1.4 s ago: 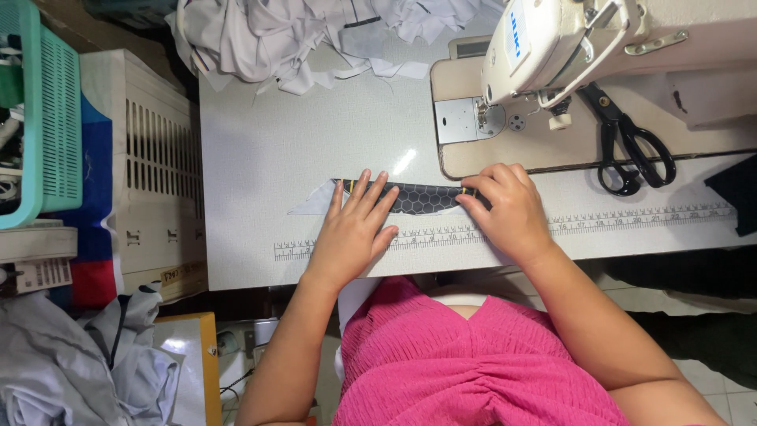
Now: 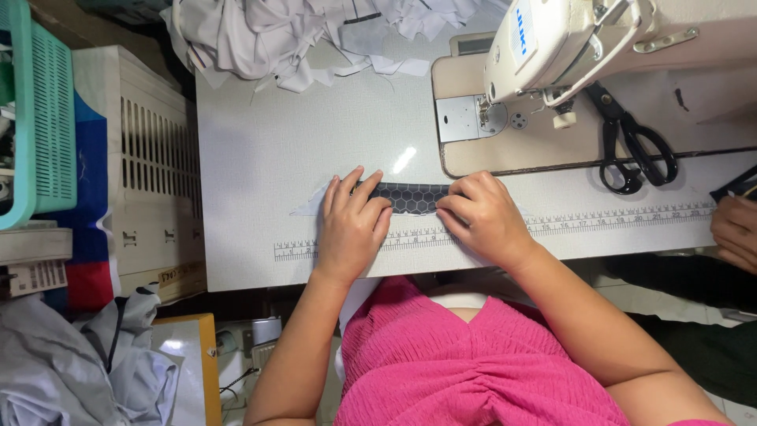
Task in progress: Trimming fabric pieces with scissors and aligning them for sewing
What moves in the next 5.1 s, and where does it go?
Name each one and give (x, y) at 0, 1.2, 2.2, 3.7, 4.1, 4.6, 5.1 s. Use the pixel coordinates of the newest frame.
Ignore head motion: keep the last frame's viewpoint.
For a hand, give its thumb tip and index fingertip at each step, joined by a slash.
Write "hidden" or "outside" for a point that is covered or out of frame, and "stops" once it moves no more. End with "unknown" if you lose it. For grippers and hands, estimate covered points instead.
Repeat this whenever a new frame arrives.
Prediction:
black honeycomb-pattern fabric piece with white backing: (408, 198) (405, 204) (407, 213) (401, 209) stops
left hand: (390, 208)/(387, 204) (393, 223)/(392, 219) (390, 233)/(391, 229) (384, 233)/(349, 181) (383, 227)/(348, 176) stops
right hand: (439, 209)/(441, 205) (440, 218)/(442, 210) (510, 188)/(510, 184) (449, 262)/(465, 197) (449, 261)/(465, 196) (450, 257)/(467, 195) (460, 258)/(484, 199)

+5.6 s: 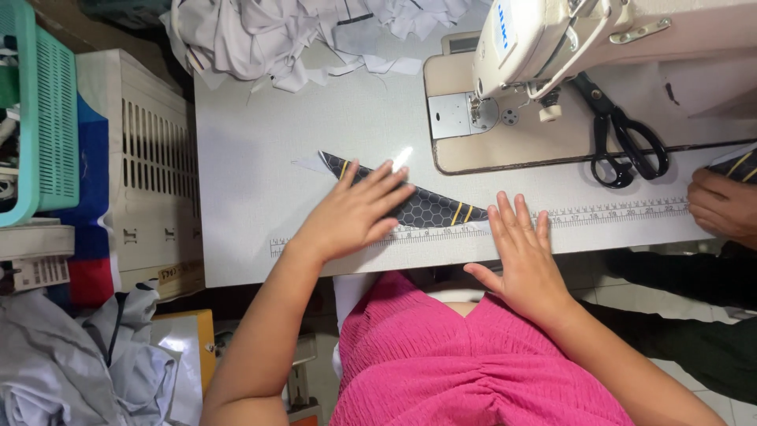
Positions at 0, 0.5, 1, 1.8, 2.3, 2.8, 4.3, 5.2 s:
black honeycomb-pattern fabric piece with white backing: (405, 201) (396, 205) (396, 200) (464, 177) (459, 191) (459, 197) (471, 202) (476, 181)
left hand: (402, 222)/(413, 187) (376, 206)/(379, 175) (349, 166)/(345, 167) (459, 137)/(463, 123) (459, 147)/(457, 127) (463, 141)/(461, 121) (476, 158)/(465, 114) (480, 132)/(461, 63)
right hand: (464, 268)/(488, 208) (478, 224)/(478, 198) (460, 212)/(460, 207) (482, 243)/(475, 222) (480, 260)/(469, 235) (483, 266)/(470, 237) (489, 276)/(479, 253) (494, 260)/(490, 227)

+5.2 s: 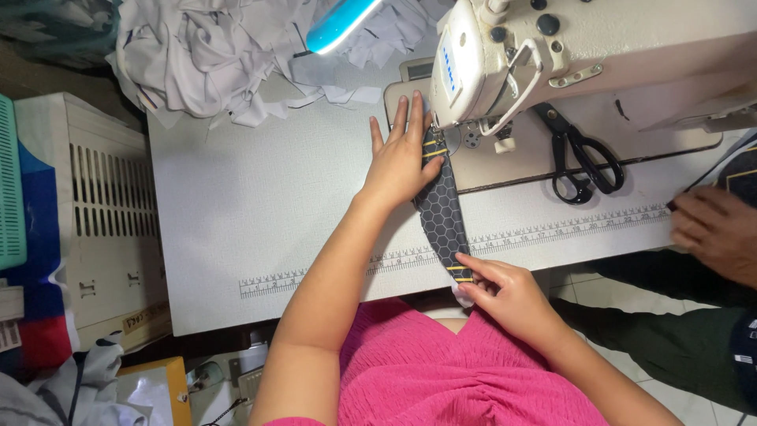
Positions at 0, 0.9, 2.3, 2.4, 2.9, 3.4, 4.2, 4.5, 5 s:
black honeycomb-pattern fabric piece with white backing: (440, 209) (441, 205) (442, 200) (443, 195) (446, 192) (447, 192) (441, 195) stops
left hand: (440, 161)/(416, 96) (446, 159)/(421, 89) (467, 280)/(485, 257) (467, 278)/(485, 255) (468, 279)/(488, 254) (467, 279)/(488, 253) (460, 276)/(483, 252) (459, 281)/(481, 257) (460, 284)/(485, 268)
right hand: (463, 287)/(458, 254) (464, 285)/(460, 252) (479, 296)/(493, 237) (525, 270)/(529, 264) outside/(737, 205) (753, 210)/(748, 202) (754, 202)/outside (741, 192)/outside (615, 207)/(621, 185)

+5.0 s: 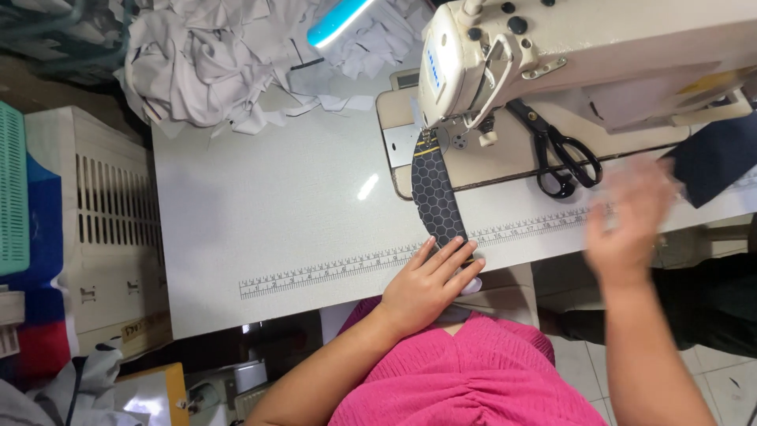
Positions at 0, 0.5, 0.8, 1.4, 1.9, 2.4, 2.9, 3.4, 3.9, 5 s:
left hand: (458, 278)/(482, 261) (471, 277)/(472, 274) (466, 276)/(472, 273) (455, 221)/(453, 183) (453, 221)/(451, 186) (452, 222)/(451, 188) (452, 222)/(452, 188) (452, 222)/(451, 186) (453, 222)/(452, 186) (483, 274)/(470, 225)
right hand: (601, 198)/(604, 177) (473, 276)/(452, 249) (469, 265)/(454, 246) (472, 259)/(453, 250) (469, 263)/(452, 253) (467, 264)/(454, 255) (467, 265)/(454, 254) (469, 261)/(453, 251) (469, 257)/(456, 249) (467, 263)/(460, 252)

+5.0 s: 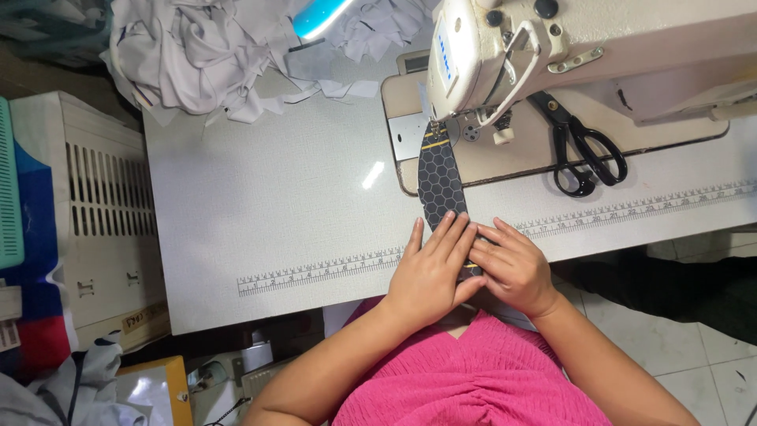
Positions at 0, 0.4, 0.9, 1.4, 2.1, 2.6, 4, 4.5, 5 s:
black honeycomb-pattern fabric piece with white backing: (442, 195) (442, 195) (442, 194) (443, 193) (439, 183) (434, 177) (423, 133) (419, 119) (414, 106)
left hand: (488, 280)/(476, 225) (481, 278)/(475, 235) (478, 274)/(475, 236) (479, 274)/(476, 236) (476, 272)/(471, 233) (469, 279)/(479, 247) (461, 284)/(483, 264) stops
right hand: (471, 266)/(464, 254) (474, 261)/(463, 252) (476, 259)/(463, 253) (477, 260)/(464, 253) (471, 256)/(460, 251) (461, 254)/(461, 246) (462, 203)/(441, 198) (458, 196)/(439, 189) (448, 191)/(435, 179)

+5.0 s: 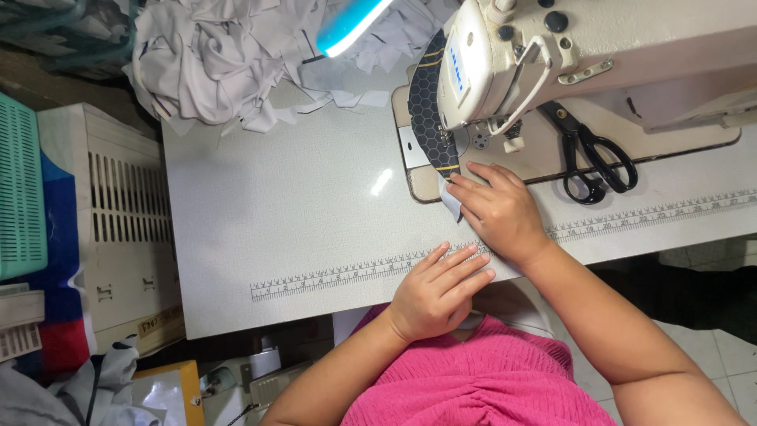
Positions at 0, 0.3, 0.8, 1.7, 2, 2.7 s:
black honeycomb-pattern fabric piece with white backing: (427, 115) (426, 108) (424, 94) (423, 75) stops
left hand: (472, 288)/(497, 271) (472, 289)/(497, 271) (471, 287)/(496, 271) (471, 289)/(496, 273) (465, 287)/(489, 270) (419, 127)/(434, 101)
right hand: (461, 198)/(448, 186) (460, 193)/(447, 184) (468, 187)/(450, 178) (472, 217)/(454, 208) (471, 219)/(453, 208) (466, 219)/(447, 212)

